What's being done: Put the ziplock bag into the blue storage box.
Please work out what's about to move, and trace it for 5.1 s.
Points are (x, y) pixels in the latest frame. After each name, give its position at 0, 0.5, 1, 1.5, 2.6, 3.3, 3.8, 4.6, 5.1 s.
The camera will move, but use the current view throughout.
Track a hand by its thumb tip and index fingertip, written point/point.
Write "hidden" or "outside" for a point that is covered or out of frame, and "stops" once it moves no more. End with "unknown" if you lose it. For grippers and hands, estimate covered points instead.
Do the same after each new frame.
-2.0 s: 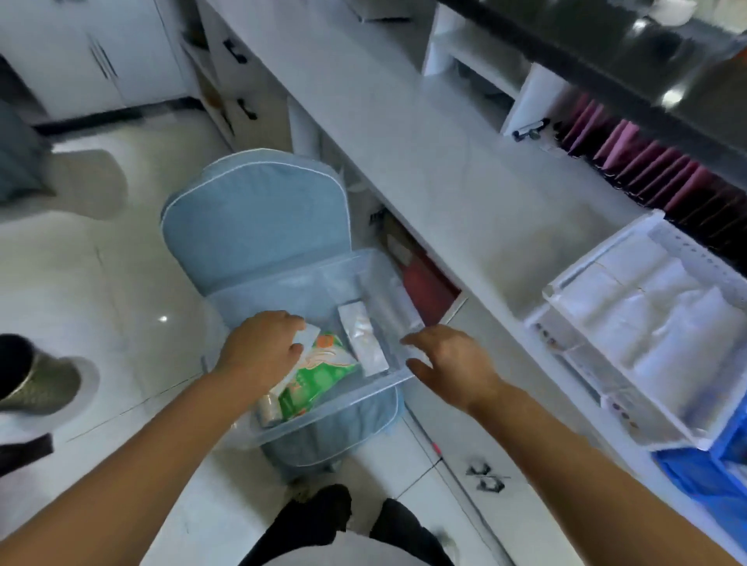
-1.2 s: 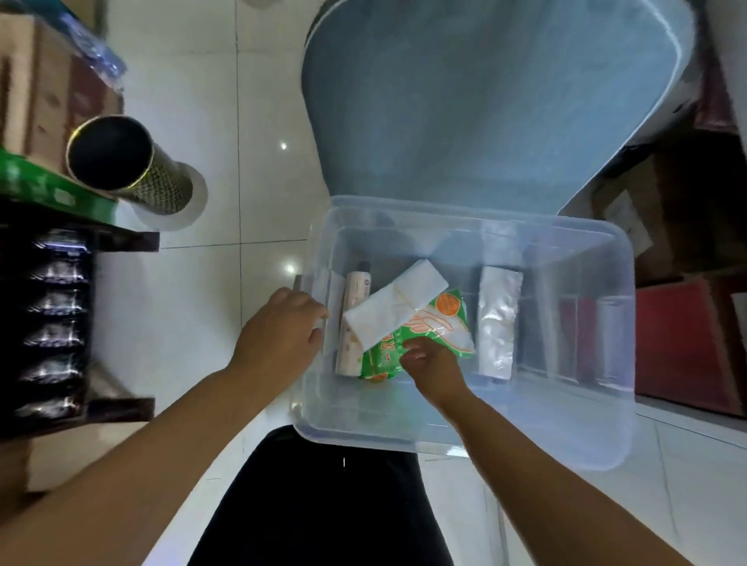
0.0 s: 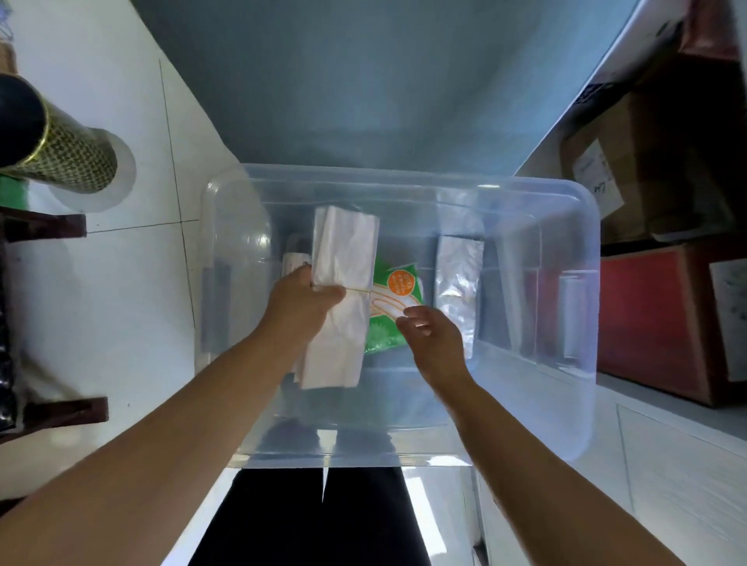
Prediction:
white bag bundle with rubber band: (341, 296) (350, 290) (355, 302) (368, 321) hidden hidden hidden outside outside
shiny clear ziplock bag bundle: (459, 292) (456, 288) (442, 291) (506, 321) outside outside outside outside outside
left hand: (343, 291)/(339, 282) (352, 280)/(347, 273) (360, 292)/(357, 287) (371, 306)/(367, 313) unknown
right hand: (399, 323)/(401, 317) (440, 297)/(472, 281) (445, 296)/(461, 292) (537, 366)/(549, 394) unknown

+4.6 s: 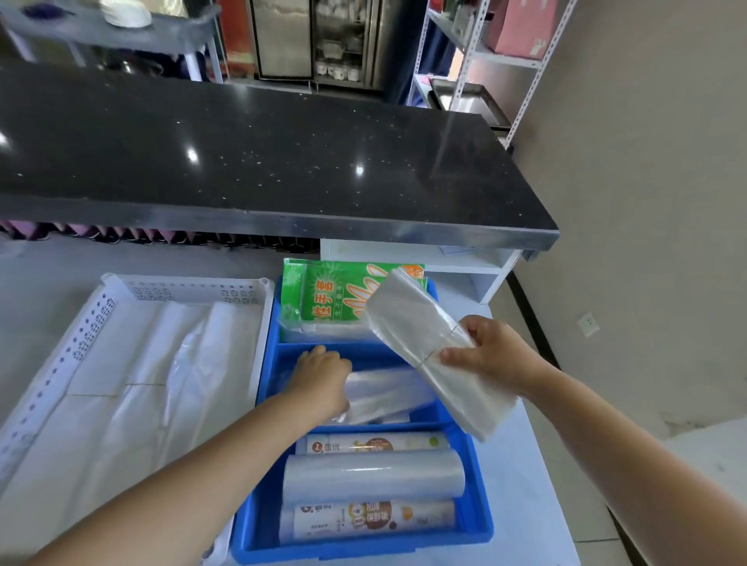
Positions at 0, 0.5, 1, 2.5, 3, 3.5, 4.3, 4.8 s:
white bag bundle with rubber band: (439, 356) (389, 334) (345, 369) hidden hidden hidden hidden hidden
shiny clear ziplock bag bundle: (441, 351) (388, 328) (346, 365) (357, 366) (356, 367) (358, 367) (362, 365) (355, 366)
loose roll of clear plastic bags: (379, 394) (377, 404) (364, 435) (369, 401) (357, 400) (359, 397) (365, 394) (350, 397)
left hand: (341, 392)/(341, 378) (303, 436)/(326, 421) (302, 454)/(323, 456) (334, 400)/(331, 389) (297, 386)/(311, 371) (314, 392)/(317, 363) (339, 382)/(326, 359) (298, 357)/(304, 360)
right hand: (437, 355)/(455, 348) (400, 337)/(405, 309) (360, 382)/(358, 355) (402, 388)/(396, 382) (385, 396)/(377, 372) (378, 401)/(396, 354) (388, 396)/(396, 349) (383, 385)/(383, 371)

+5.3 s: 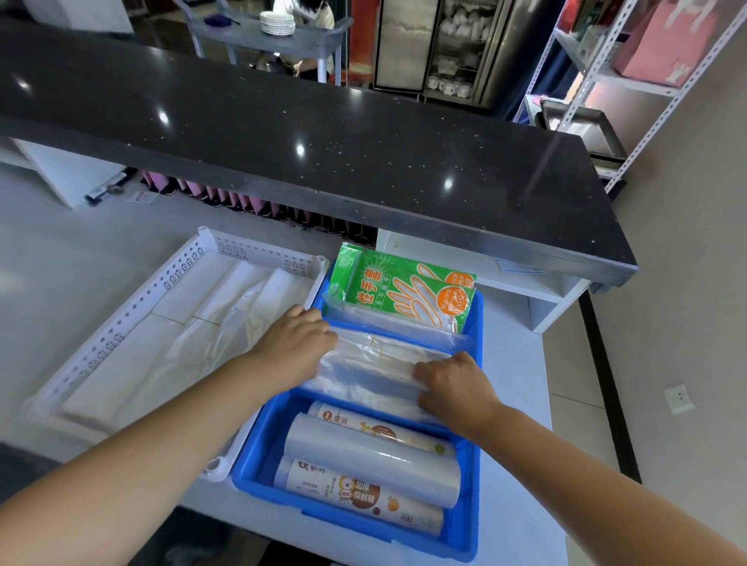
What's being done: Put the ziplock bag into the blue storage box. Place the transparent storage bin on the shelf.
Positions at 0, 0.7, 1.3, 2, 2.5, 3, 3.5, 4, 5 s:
left hand: (304, 361)/(317, 352) (284, 360)/(303, 332) outside outside outside outside outside outside outside
right hand: (425, 385)/(422, 375) (411, 386)/(415, 365) outside outside outside outside outside unknown

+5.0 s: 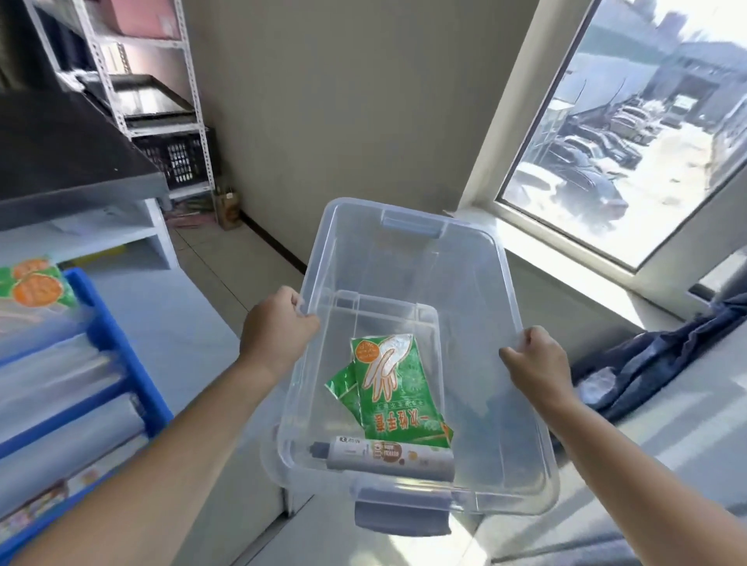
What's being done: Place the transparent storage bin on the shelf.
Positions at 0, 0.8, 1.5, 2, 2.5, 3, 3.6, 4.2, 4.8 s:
transparent storage bin: (411, 362) (320, 212) (234, 150) (162, 124) (58, 109) outside outside outside outside
left hand: (305, 318)/(298, 316) (259, 201)/(255, 204) (182, 143)/(178, 142) (113, 121)/(105, 124) outside outside outside outside outside
right hand: (508, 348)/(519, 353) (367, 190)/(371, 186) (272, 133)/(275, 131) (189, 107)/(185, 101) (94, 92)/(95, 87) (22, 80)/(25, 79) outside outside (21, 88)/(27, 89)

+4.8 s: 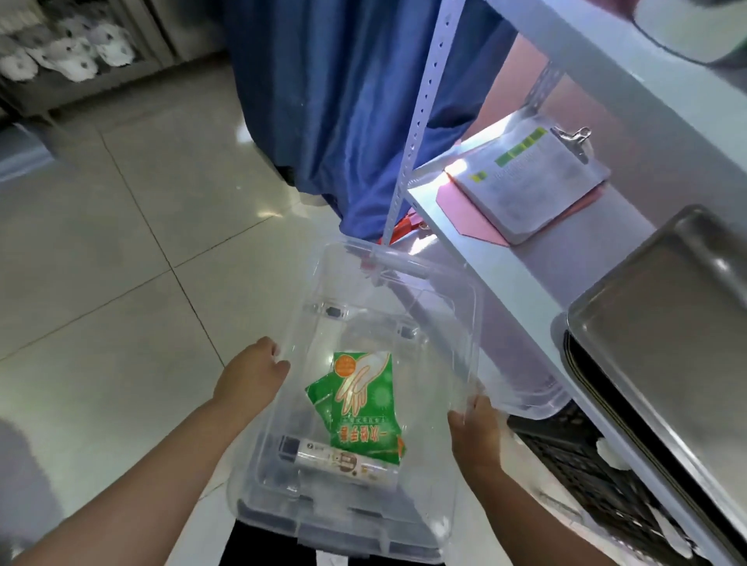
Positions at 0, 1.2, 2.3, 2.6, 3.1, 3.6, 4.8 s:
transparent storage bin: (362, 399) (416, 316) (433, 308) (439, 297) (435, 293) (427, 299) (414, 280)
transparent bin lid: (496, 338) (496, 338) (496, 338) (496, 338) (511, 370) (492, 347) (421, 279)
left hand: (279, 357)/(273, 352) (388, 254)/(395, 250) (375, 268)/(373, 279) (389, 249)/(391, 257) (374, 271)/(384, 262) (361, 278)/(369, 260) (360, 263)/(368, 262)
right hand: (455, 418)/(466, 411) (479, 354)/(485, 356) (481, 374)/(473, 385) (485, 354)/(475, 365) (534, 406)/(531, 408) (484, 360)/(484, 365) (354, 280)/(369, 275)

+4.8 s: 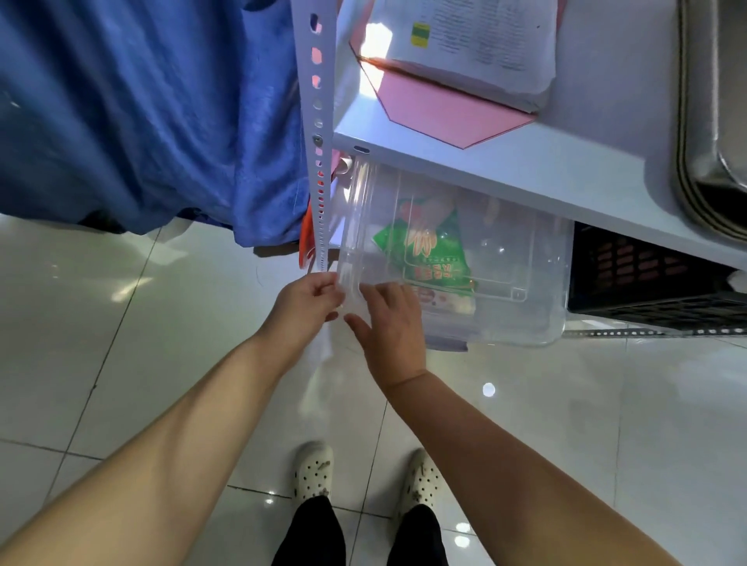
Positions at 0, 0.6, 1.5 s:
transparent storage bin: (438, 257) (462, 261) (489, 230)
transparent bin lid: (455, 251) (457, 250) (479, 216)
left hand: (343, 288)/(351, 277) (355, 292)/(361, 304) (413, 212)/(412, 213)
right hand: (353, 319)/(366, 295) (547, 325)/(540, 333) (555, 270)/(572, 265)

